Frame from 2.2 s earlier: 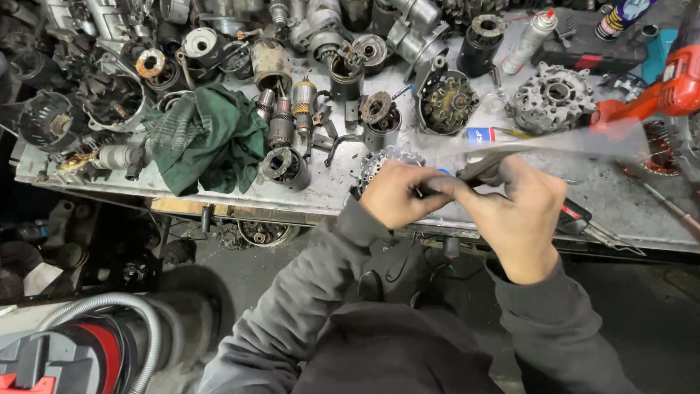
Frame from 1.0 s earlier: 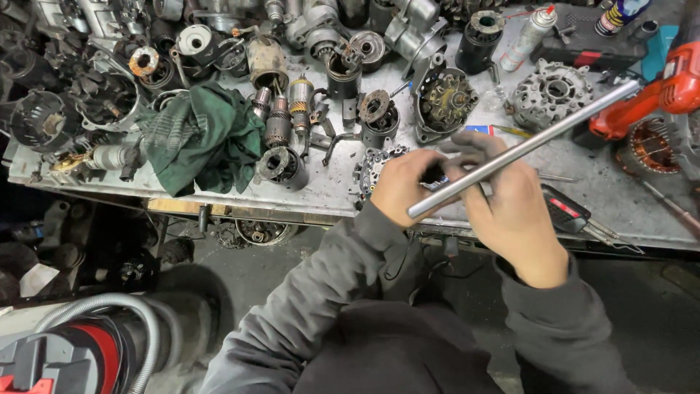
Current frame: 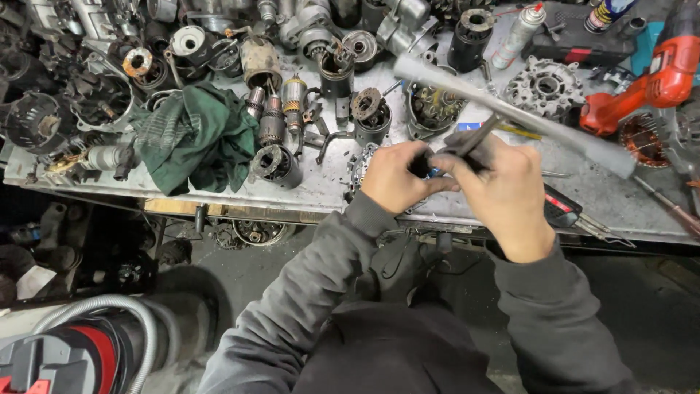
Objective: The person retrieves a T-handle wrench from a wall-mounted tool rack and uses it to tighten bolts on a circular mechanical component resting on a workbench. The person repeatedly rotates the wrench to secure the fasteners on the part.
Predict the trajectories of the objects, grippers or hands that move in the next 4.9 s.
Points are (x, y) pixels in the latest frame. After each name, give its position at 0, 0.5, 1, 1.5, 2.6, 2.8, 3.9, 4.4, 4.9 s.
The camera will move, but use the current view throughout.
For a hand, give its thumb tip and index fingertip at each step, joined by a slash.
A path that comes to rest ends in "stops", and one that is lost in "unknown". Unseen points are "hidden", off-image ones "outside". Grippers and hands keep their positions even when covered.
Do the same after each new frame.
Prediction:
metal T-handle wrench: (492, 120) (499, 135) (489, 137) (497, 134) (482, 144) (486, 143) (501, 133) (441, 117) (433, 154)
left hand: (456, 188)/(434, 158) (444, 187)/(443, 170) (447, 190)/(436, 166) (444, 193)/(451, 172) (442, 196)/(449, 172) (446, 206)/(427, 182) (355, 183)/(358, 167) (350, 215)/(348, 204) (386, 222)/(374, 207)
right hand: (443, 161)/(452, 142) (441, 159)/(468, 145) (434, 179)/(451, 154) (439, 166)/(464, 150) (443, 172)/(456, 152) (445, 176)/(455, 157) (435, 169)/(448, 145) (402, 150)/(409, 128) (395, 181)/(405, 160)

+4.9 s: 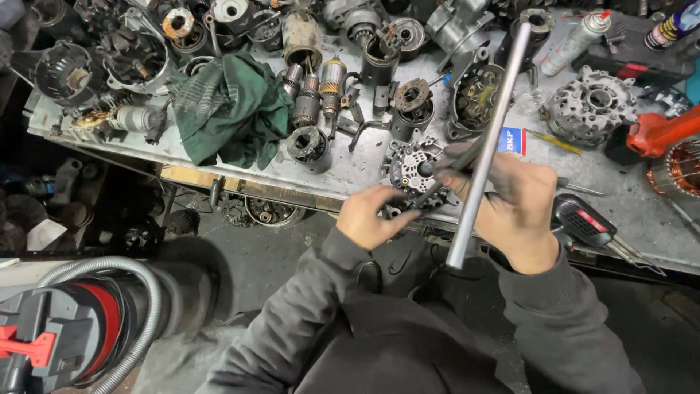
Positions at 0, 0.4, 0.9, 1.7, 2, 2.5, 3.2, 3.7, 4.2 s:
metal T-handle wrench: (479, 149) (520, 178) (516, 136) (542, 132) (524, 151) (532, 142) (571, 121) (565, 102) (543, 95)
left hand: (413, 213)/(402, 197) (459, 216)/(442, 186) (458, 205)/(459, 186) (427, 222)/(435, 154) (431, 227)/(435, 156) (432, 227)/(434, 153) (441, 223)/(418, 151) (406, 225)/(438, 142) (424, 218)/(414, 140)
right hand: (442, 171)/(456, 151) (456, 188)/(489, 176) (478, 173)/(479, 154) (547, 131)/(543, 115) (550, 155)/(526, 124) (508, 136)/(539, 142) (561, 101)/(577, 105) (557, 88)/(560, 66) (545, 88)/(573, 16)

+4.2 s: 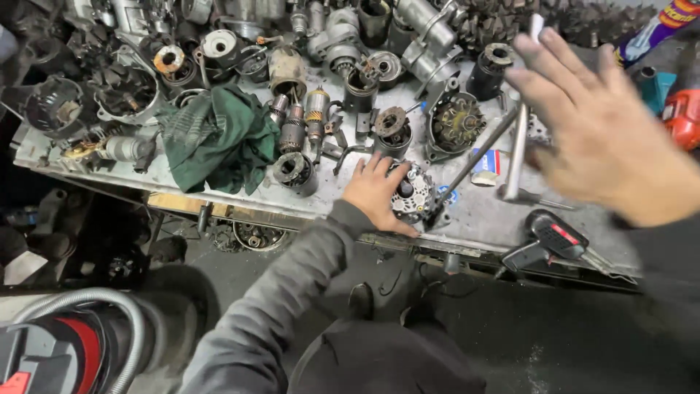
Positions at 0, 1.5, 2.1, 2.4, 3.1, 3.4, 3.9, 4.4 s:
metal T-handle wrench: (512, 117) (542, 86) (567, 93) (569, 107) (513, 113) (507, 110) (508, 161) (530, 123)
left hand: (413, 233)/(400, 159) (432, 220)/(389, 159) (419, 231)/(394, 158) (410, 236)/(403, 160) (422, 236)/(399, 165) (423, 232)/(393, 161) (385, 235)/(418, 168) (415, 236)/(406, 160)
right hand: (514, 111)/(532, 50) (509, 78)/(527, 66) (550, 76)/(555, 88) (549, 87)/(556, 107) (508, 118)/(563, 97) (508, 121)/(545, 96) (551, 155)/(524, 189) (556, 116)/(542, 107)

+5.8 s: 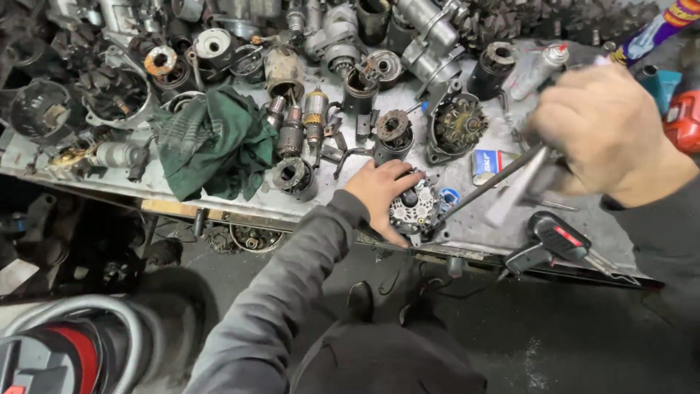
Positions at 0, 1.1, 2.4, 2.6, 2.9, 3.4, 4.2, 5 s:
metal T-handle wrench: (533, 155) (535, 154) (539, 107) (557, 84) (617, 123) (537, 164) (539, 189) (541, 178)
left hand: (405, 245)/(417, 170) (408, 233)/(417, 172) (432, 216)/(396, 166) (433, 221)/(398, 167) (405, 248)/(395, 174) (399, 242)/(394, 176) (403, 240)/(391, 178) (432, 235)/(438, 218)
right hand: (516, 166)/(541, 126) (560, 224)/(519, 184) (516, 61)/(546, 41) (546, 38)/(567, 28) (648, 72)/(638, 78) (509, 142)/(507, 134) (557, 207)/(548, 171) (525, 172)/(502, 172)

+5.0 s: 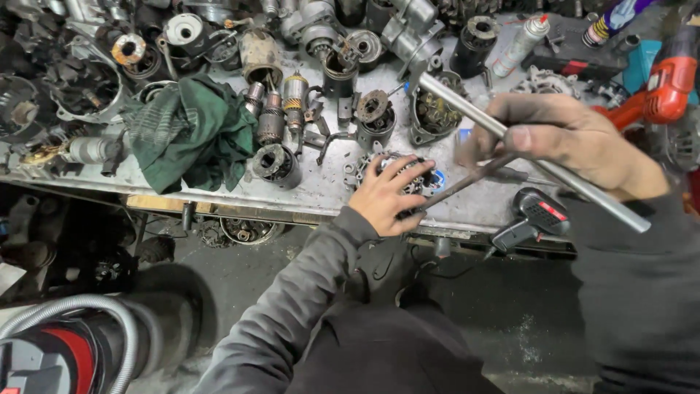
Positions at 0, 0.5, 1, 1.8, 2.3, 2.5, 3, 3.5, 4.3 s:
metal T-handle wrench: (514, 148) (496, 153) (519, 141) (513, 114) (502, 75) (476, 101) (467, 92) (462, 100) (427, 71)
round silver alternator assembly: (398, 183) (393, 185) (396, 193) (393, 186) (390, 179) (394, 184) (388, 185) (385, 187) (391, 183)
left hand: (417, 219)/(422, 201) (412, 219)/(412, 202) (393, 229)/(405, 165) (380, 231)/(391, 151) (414, 217)/(371, 147) (408, 229)/(382, 144) (417, 225)/(381, 149) (372, 226)/(389, 133) (397, 225)/(382, 151)
right hand: (497, 142)/(476, 145) (513, 192)/(492, 161) (538, 169)/(501, 143) (517, 130)/(504, 95) (481, 33)/(494, 20) (463, 56)/(474, 40) (451, 45)/(498, 61) (446, 109)/(471, 78) (415, 69)/(438, 50)

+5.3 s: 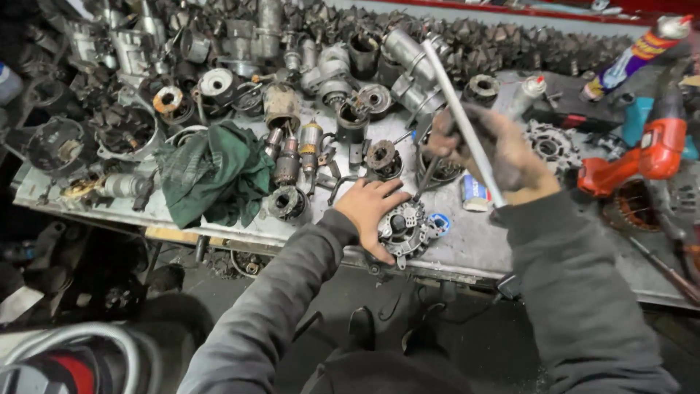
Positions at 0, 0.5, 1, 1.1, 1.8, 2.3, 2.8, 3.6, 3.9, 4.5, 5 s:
metal T-handle wrench: (459, 126) (399, 92) (424, 120) (424, 121) (435, 105) (541, 177) (490, 218) (472, 207) (498, 188) (488, 185) (433, 131)
round silver alternator assembly: (401, 229) (390, 211) (407, 229) (408, 226) (403, 226) (406, 229) (404, 228) (400, 230) (407, 231) (400, 238) (407, 229)
left hand: (389, 262)/(407, 194) (415, 240)/(375, 194) (394, 272)/(393, 198) (397, 270)/(391, 197) (401, 266)/(385, 194) (385, 263)/(410, 204) (385, 263)/(406, 206) (402, 270)/(397, 211) (401, 272)/(398, 200) (367, 274)/(422, 211) (440, 266)/(395, 193)
right hand: (471, 146)/(446, 128) (366, 119)/(395, 87) (404, 128)/(399, 108) (401, 137)/(404, 120) (439, 76)/(439, 77) (545, 165)/(526, 163) (461, 210)/(465, 191) (501, 182)/(515, 175) (481, 207)/(532, 160) (469, 225)/(495, 165) (385, 116)/(451, 104)

